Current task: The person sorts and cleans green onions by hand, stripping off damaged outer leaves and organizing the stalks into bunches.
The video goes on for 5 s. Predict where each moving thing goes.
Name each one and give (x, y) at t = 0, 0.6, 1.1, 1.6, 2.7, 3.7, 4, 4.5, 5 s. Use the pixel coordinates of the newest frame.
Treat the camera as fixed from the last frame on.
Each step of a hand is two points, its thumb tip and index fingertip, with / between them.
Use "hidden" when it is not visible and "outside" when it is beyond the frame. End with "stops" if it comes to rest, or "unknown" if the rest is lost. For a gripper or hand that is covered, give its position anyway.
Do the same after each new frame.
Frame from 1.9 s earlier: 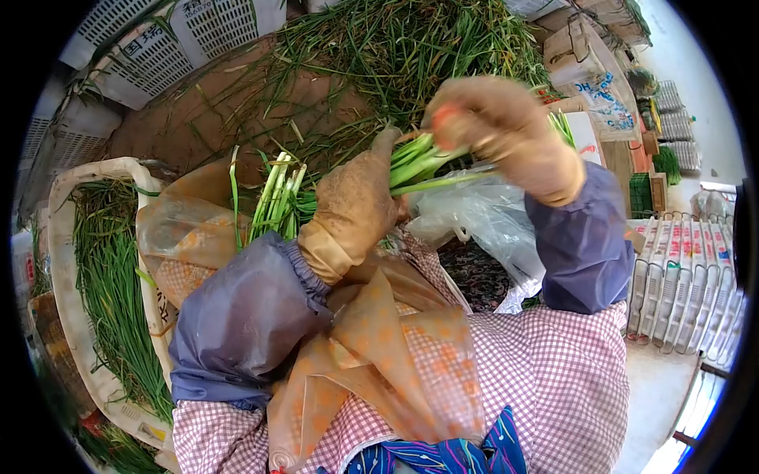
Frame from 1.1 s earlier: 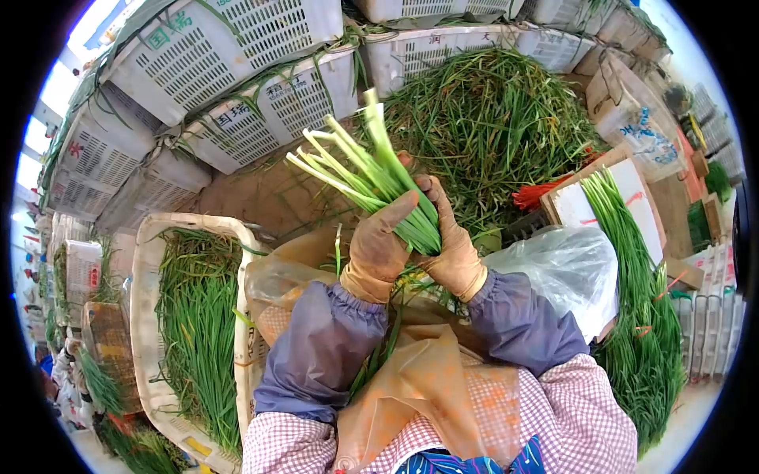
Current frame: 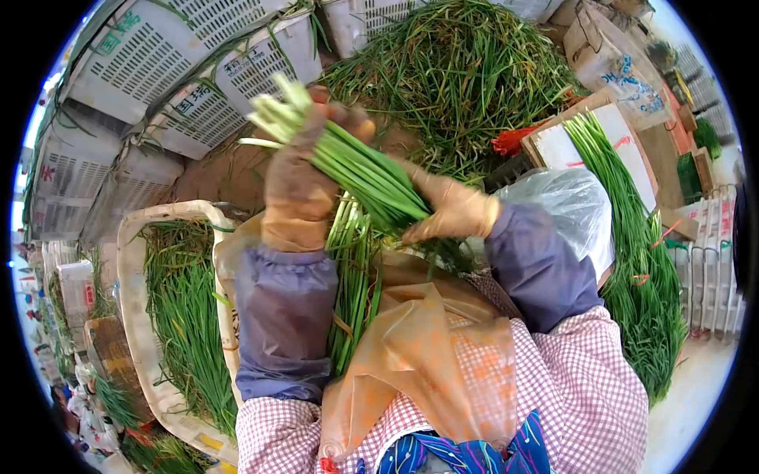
thick bunch of trimmed green onions: (353, 168) (392, 107) (407, 153) (400, 189) (381, 204) (387, 205) (376, 201) (374, 204) (366, 195)
left hand: (314, 113)/(325, 102) (369, 54)/(366, 43) (381, 93)/(381, 68) (371, 150)/(370, 109) (372, 184)/(353, 126) (324, 162)/(325, 123) (294, 152)/(304, 135) (297, 158)/(300, 135) (271, 149)/(281, 143)
right hand: (405, 240)/(384, 165) (531, 72)/(525, 39) (432, 158)/(418, 144) (432, 172)/(418, 155) (402, 201)/(405, 179) (614, 139)/(616, 100) (493, 130)/(489, 125) (413, 199)/(413, 189) (546, 119)/(549, 121)

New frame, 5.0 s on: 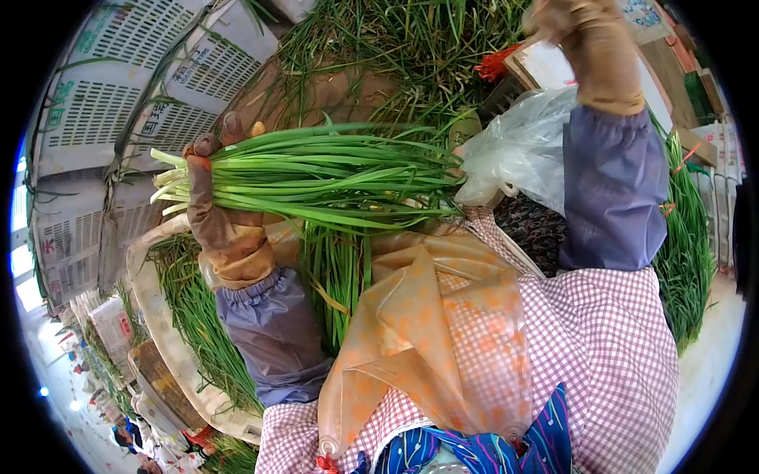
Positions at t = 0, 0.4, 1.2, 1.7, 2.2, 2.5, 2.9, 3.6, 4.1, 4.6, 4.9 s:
thick bunch of trimmed green onions: (308, 175) (268, 145) (668, 36) hidden hidden hidden hidden hidden hidden hidden hidden
bunch of green onions with yellowed leaves: (336, 278) (336, 278) (336, 278) (339, 261) (298, 267) (280, 281) (286, 284) (286, 276) (276, 276) (287, 272) (283, 272)
left hand: (191, 167)/(200, 156) (262, 180)/(231, 99) (213, 157)/(210, 136) (345, 252)/(317, 220) (293, 253)/(313, 217) (258, 254)/(277, 223) (274, 263)/(293, 225) (274, 273)/(288, 232) (271, 265)/(281, 229) (285, 266)/(290, 229) (274, 272)/(293, 224)
right hand: (518, 30)/(524, 32) (308, 202)/(278, 45) (672, 59)/(674, 38) (370, 182)/(379, 190) (293, 192)/(298, 197) (353, 139)/(352, 154) (308, 231)/(308, 215) (430, 28)/(428, 16) (312, 162)/(319, 174) (316, 111)/(322, 114) (333, 117)/(329, 113)

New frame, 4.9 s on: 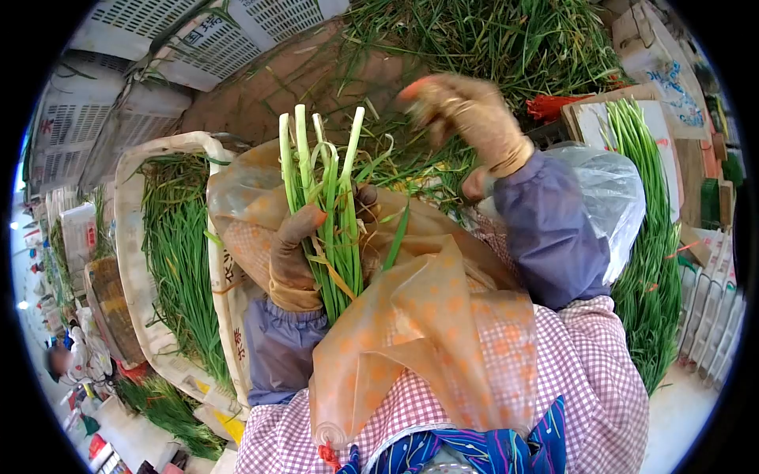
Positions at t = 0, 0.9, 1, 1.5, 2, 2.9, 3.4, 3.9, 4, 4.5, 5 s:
bunch of green onions with yellowed leaves: (330, 219) (308, 226) (300, 232) (315, 217) (312, 218) (328, 214) (327, 217) (334, 212) (331, 213) (334, 218) (313, 219)
small bunch of peeled green onions: hidden (385, 148) (441, 119) (376, 137) (462, 73) (383, 166) (420, 146) (388, 156) (388, 163) (420, 139) (473, 129)
left hand: (317, 216)/(346, 175) (291, 220)/(319, 182) (282, 228)/(319, 182) (296, 209)/(326, 165) (267, 203)/(340, 177) (337, 207)/(335, 182) (330, 204)/(339, 192) (346, 207)/(342, 184) (344, 207)/(341, 183) (335, 212)/(346, 190) (304, 203)/(343, 181)
right hand: (425, 90)/(416, 86) (420, 58)/(394, 82) (518, 17)/(492, 18) (338, 146)/(340, 158) (420, 60)/(415, 55) (352, 184)/(353, 186) (438, 88)/(433, 73) (355, 161)/(358, 169) (359, 164)/(363, 164) (406, 105)/(394, 103) (523, 13)/(506, 13)

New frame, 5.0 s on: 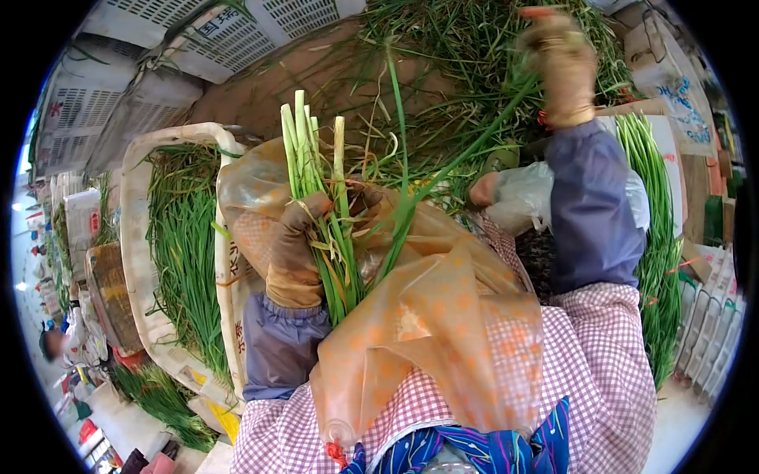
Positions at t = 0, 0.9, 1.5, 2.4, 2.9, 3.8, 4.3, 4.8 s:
bunch of green onions with yellowed leaves: (326, 216) (342, 189) (364, 179) (373, 191) (366, 191) (367, 195) stops
small bunch of peeled green onions: (486, 136) (454, 131) (446, 145) (511, 120) (450, 157) (448, 138) (464, 160) (434, 153)
left hand: (318, 200)/(357, 180) (376, 165)/(366, 147) (402, 158)/(389, 154) (393, 173)/(398, 174) (398, 174)/(390, 161) (400, 189)/(388, 173) (391, 192)/(399, 196) (407, 193)/(395, 177)
right hand: (541, 25)/(524, 24) (417, 79)/(408, 105) (406, 152)/(413, 157) (485, 87)/(475, 63) (412, 155)/(413, 159) (421, 118)/(422, 122) (427, 129)/(415, 134) (394, 137)/(393, 141)

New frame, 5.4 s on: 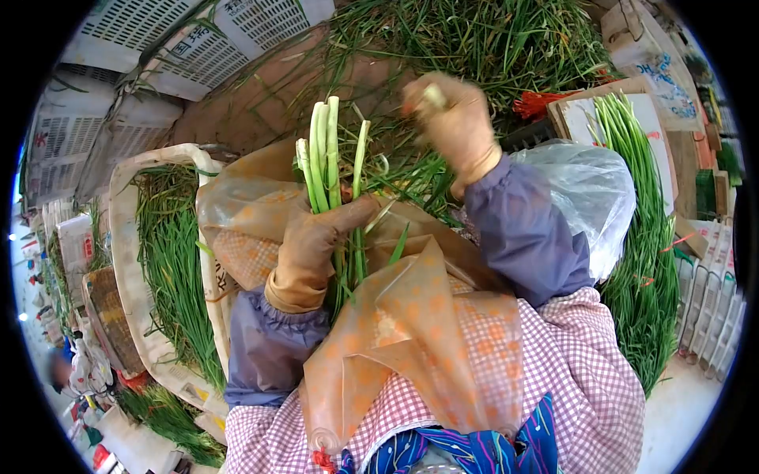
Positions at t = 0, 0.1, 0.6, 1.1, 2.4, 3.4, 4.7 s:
bunch of green onions with yellowed leaves: (334, 207) (334, 206) (336, 209) (326, 215) (312, 220) (320, 217) (306, 220)
small bunch of peeled green onions: (433, 148) (460, 134) (441, 144) (428, 128) (414, 160) (443, 142) (408, 159)
left hand: (370, 206)/(359, 193) (368, 204)/(361, 193) (367, 212)/(371, 205) (335, 188)/(353, 179) (327, 186)/(325, 179) (335, 199)/(340, 190) (313, 177)/(319, 171)
right hand: (408, 94)/(405, 97) (438, 77)/(430, 75) (421, 93)/(414, 93) (477, 43)/(454, 51) (365, 130)/(357, 147) (413, 90)/(406, 88) (362, 135)/(365, 149)

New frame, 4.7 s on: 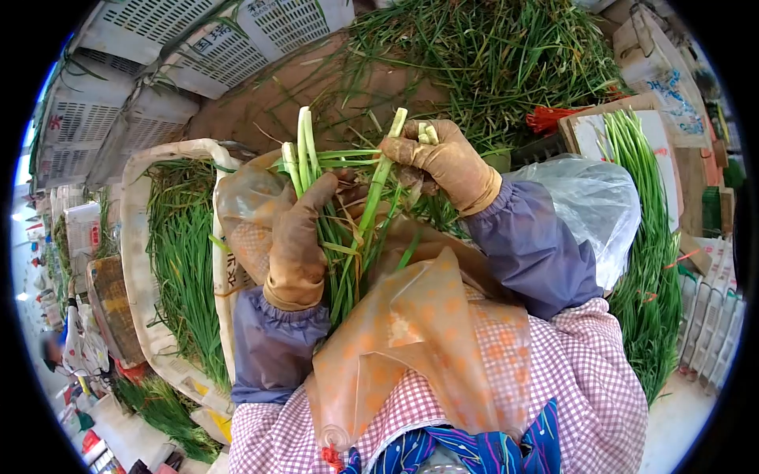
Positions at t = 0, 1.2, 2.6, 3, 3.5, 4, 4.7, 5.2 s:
bunch of green onions with yellowed leaves: (326, 219) (350, 213) (299, 225) (284, 221) (333, 169) (372, 163) (347, 189) (340, 203)
small bunch of peeled green onions: (427, 166) (427, 164) (484, 109) (506, 75) (471, 115) (447, 161) (471, 154) (472, 112)
left hand: (336, 177)/(341, 172) (383, 197)/(372, 185) (302, 199)/(299, 187) (283, 178)/(299, 168) (351, 131)/(358, 126) (405, 137)/(393, 123) (358, 162)/(371, 150) (339, 149)/(357, 144)
right hand: (385, 141)/(386, 154) (391, 170)/(385, 157) (571, 28)/(576, 32) (554, 22)/(547, 29) (502, 39)/(491, 47) (432, 98)/(419, 108) (453, 85)/(451, 83) (531, 23)/(516, 23)

